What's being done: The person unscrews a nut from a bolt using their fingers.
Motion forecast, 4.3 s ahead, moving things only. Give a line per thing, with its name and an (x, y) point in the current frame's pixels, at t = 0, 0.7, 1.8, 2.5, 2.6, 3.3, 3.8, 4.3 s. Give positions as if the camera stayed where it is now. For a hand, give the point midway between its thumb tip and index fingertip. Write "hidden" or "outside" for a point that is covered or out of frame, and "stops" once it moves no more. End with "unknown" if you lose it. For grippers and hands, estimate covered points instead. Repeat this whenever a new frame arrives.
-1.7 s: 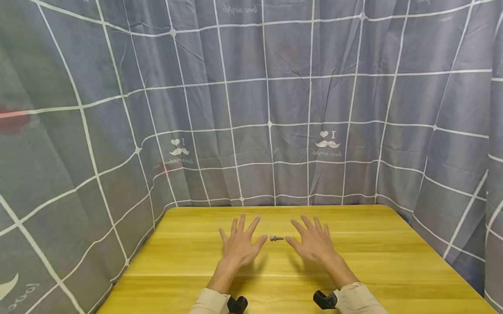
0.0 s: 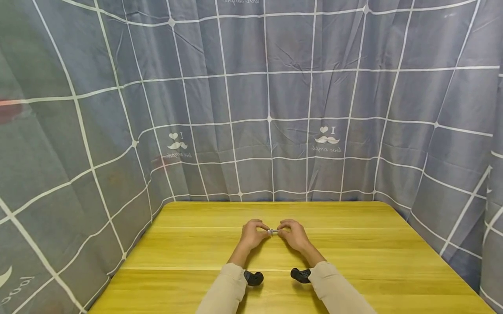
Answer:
silver metal bolt: (273, 232) (276, 220) (277, 207) (281, 208) stops
small silver nut: (272, 232) (275, 220) (277, 207) stops
left hand: (268, 232) (272, 221) (273, 208) stops
right hand: (275, 231) (279, 218) (276, 208) (275, 206) (276, 205) (277, 205) (274, 208) (274, 209)

